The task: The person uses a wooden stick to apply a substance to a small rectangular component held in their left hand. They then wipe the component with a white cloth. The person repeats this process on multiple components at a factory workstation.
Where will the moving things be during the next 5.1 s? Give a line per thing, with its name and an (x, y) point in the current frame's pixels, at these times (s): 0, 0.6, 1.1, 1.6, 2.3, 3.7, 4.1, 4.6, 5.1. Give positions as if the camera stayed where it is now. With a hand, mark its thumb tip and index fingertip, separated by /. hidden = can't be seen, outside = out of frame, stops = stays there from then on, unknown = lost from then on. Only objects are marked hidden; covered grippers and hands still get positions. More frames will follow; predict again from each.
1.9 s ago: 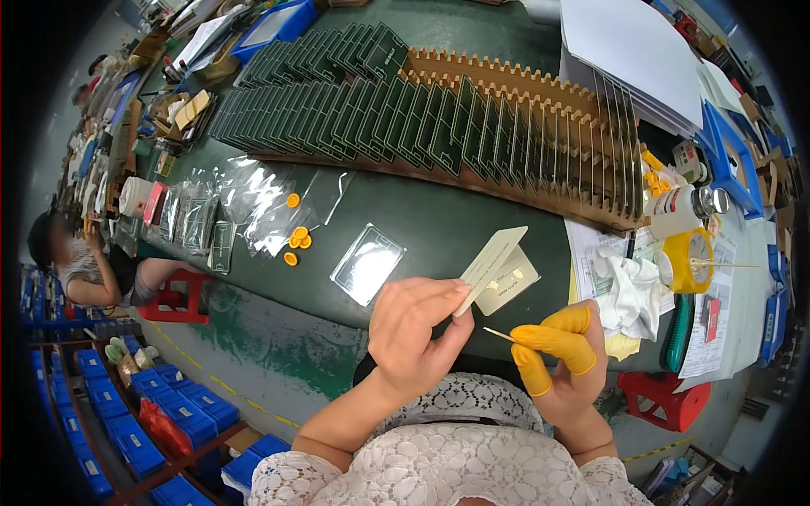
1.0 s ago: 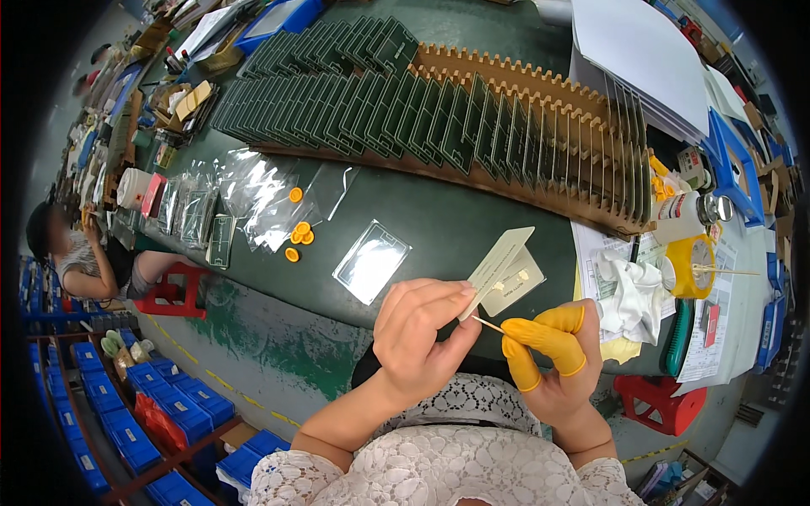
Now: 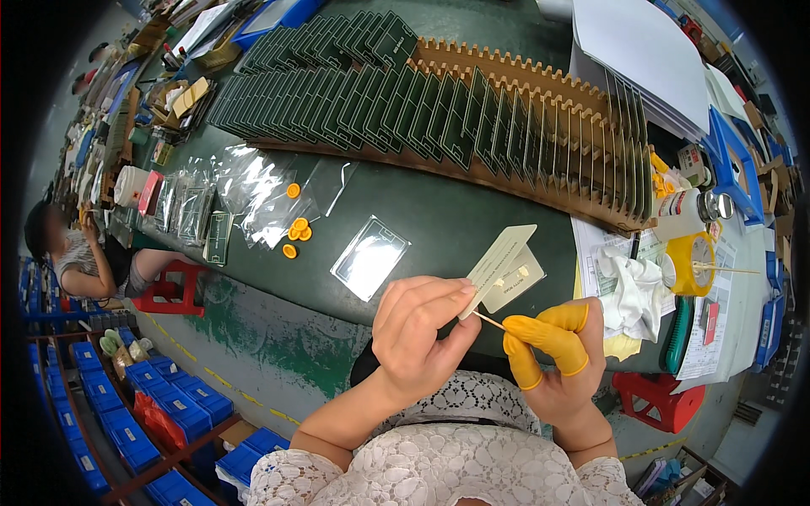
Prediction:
green and cream printed card: (499, 266) (498, 266) (498, 266) (497, 266) (496, 267) (465, 252) (453, 247) (437, 251) (434, 239)
thin wooden stick: (495, 324) (496, 320) (496, 319) (497, 316) (495, 319) (521, 320) (531, 306) (542, 305) (551, 299)
left hand: (467, 300)/(465, 293) (465, 298)/(464, 293) (464, 298)/(463, 294) (462, 299)/(462, 293) (462, 299)/(462, 294) (443, 286)/(431, 284) (431, 282)/(419, 282) (416, 286)/(405, 285) (412, 278)/(398, 278)
right hand: (503, 340)/(513, 320) (503, 339)/(514, 317) (503, 338)/(515, 319) (504, 336)/(515, 315) (503, 339)/(513, 317) (518, 330)/(535, 315) (530, 323)/(545, 312) (541, 322)/(555, 313) (553, 319)/(566, 311)

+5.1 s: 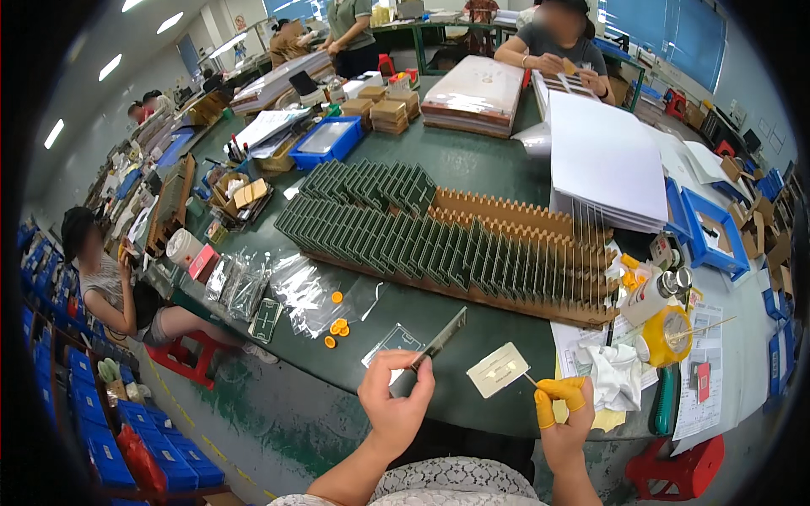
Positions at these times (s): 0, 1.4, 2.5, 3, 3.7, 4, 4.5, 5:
green and cream printed card: (442, 336) (432, 336) (476, 357) stops
thin wooden stick: (532, 381) (505, 380) (473, 399) stops
left hand: (425, 364)/(415, 361) (418, 362)/(405, 354) (457, 386)/(452, 373) stops
right hand: (535, 397)/(544, 388) (514, 394)/(517, 378) (482, 414)/(484, 394) stops

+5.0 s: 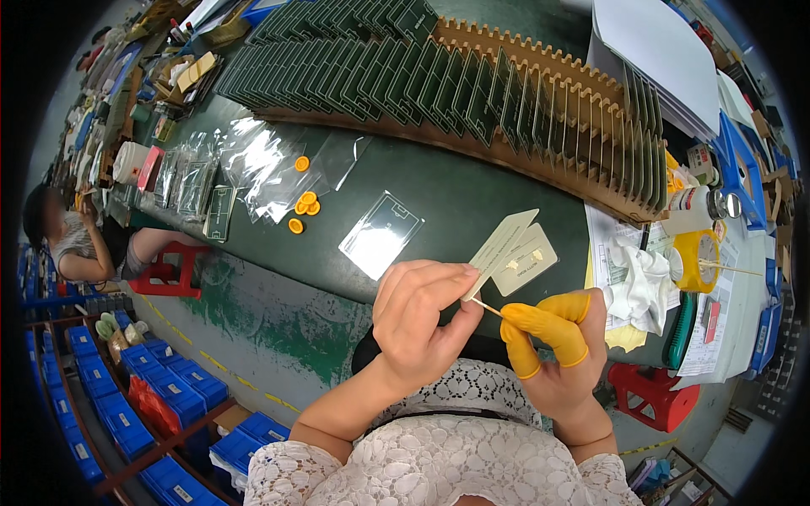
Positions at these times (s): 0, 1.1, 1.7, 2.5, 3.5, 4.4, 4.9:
green and cream printed card: (501, 250) (443, 250) (464, 250) (472, 259) stops
thin wooden stick: (494, 310) (529, 277) (530, 294) (503, 307) stops
left hand: (469, 288)/(468, 275) (429, 264)/(419, 256) (448, 275)/(448, 270) (454, 295)/(459, 290) (449, 290)/(457, 292) unknown
right hand: (503, 332)/(512, 309) (540, 296)/(548, 280) (538, 310)/(549, 292) (511, 326)/(527, 304) stops

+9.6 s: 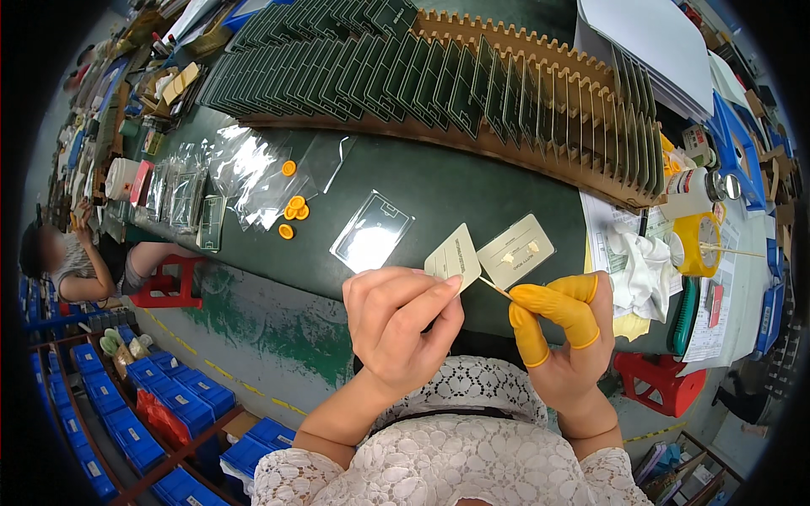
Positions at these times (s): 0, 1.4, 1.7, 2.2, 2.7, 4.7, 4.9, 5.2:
thin wooden stick: (500, 290) (504, 288) (502, 287) (505, 286) (498, 292) (495, 286) (498, 281) (528, 261)
right hand: (510, 311)/(523, 288) (510, 313)/(525, 287) (510, 309)/(525, 285) (510, 309)/(526, 285) (504, 314)/(518, 289) (504, 309)/(518, 283) (505, 305)/(520, 280) (533, 284)/(548, 264)

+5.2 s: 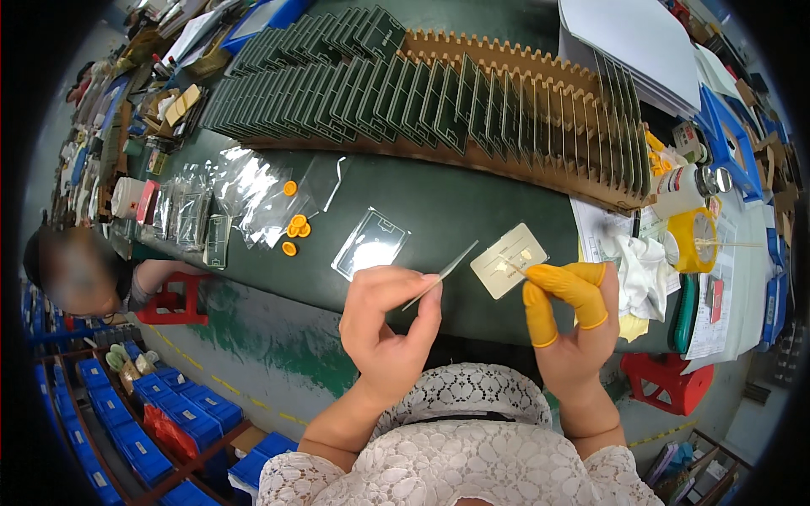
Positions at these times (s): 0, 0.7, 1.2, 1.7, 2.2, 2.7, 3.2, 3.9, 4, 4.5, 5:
green and cream printed card: (443, 273) (467, 279) (472, 274) (460, 270) (422, 253) (414, 250) (422, 253) (465, 280) (465, 280) (463, 278) hidden
thin wooden stick: (518, 268) (579, 253) (583, 256) (577, 258) (523, 273) (515, 272) (525, 274) (497, 331) (493, 329) (486, 325) (484, 326)
left hand: (432, 289)/(422, 278) (450, 269)/(449, 243) (467, 279)/(457, 271) (451, 276)/(447, 262) (419, 264)/(404, 251) (408, 261)/(389, 250) (418, 268)/(401, 259) (458, 300)/(452, 291) stops
right hand: (524, 290)/(536, 271) (582, 276)/(595, 262) (586, 278)/(598, 266) (579, 279)/(591, 268) (538, 291)/(543, 276) (530, 291)/(534, 276) (537, 292)/(543, 276) (507, 347)/(516, 330) (504, 345)/(511, 328) (497, 340)/(504, 323) (495, 342)/(504, 322)

